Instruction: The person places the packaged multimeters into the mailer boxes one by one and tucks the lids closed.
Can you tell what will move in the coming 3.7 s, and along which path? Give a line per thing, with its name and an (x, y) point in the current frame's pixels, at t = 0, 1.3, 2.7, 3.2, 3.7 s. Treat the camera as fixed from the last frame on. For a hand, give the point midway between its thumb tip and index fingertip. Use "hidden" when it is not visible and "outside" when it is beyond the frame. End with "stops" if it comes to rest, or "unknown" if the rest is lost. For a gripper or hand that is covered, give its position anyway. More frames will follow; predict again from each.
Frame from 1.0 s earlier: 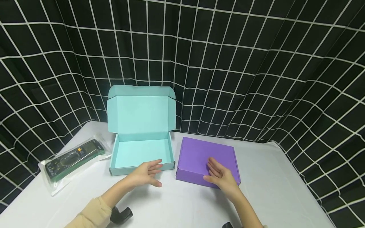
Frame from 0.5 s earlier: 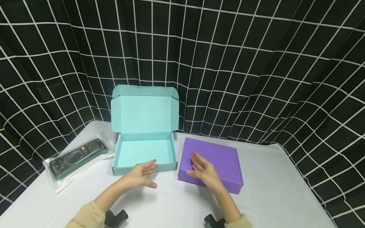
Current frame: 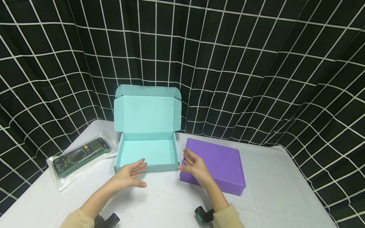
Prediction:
left hand: (149, 171) (128, 166) (73, 160) (64, 162) (61, 161)
right hand: (185, 157) (176, 161) stops

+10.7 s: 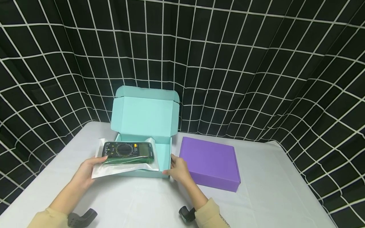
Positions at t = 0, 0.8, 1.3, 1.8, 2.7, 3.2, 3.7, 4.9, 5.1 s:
multimeter in plastic bag: (128, 154) (138, 152) (143, 150) (143, 152) (143, 155) stops
left hand: (107, 155) (120, 152) (128, 149) (125, 152) (126, 156) (128, 155) unknown
right hand: (171, 163) (170, 163) (170, 163) (171, 163) (171, 163) (171, 163) (180, 143) (183, 132) (182, 134)

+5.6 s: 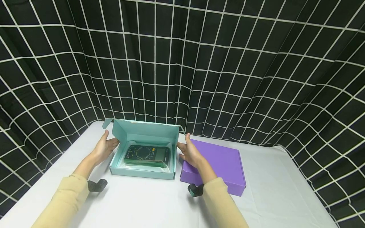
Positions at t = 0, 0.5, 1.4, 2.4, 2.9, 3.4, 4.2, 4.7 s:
teal mailer box: (145, 142) (146, 143) (145, 151) (145, 155) (145, 155) stops
left hand: (117, 134) (109, 124) (107, 135) (106, 142) (105, 146) (107, 155) (112, 166) (112, 169)
right hand: (185, 138) (192, 133) (188, 143) (186, 152) (186, 152) (183, 161) (179, 172) (177, 177)

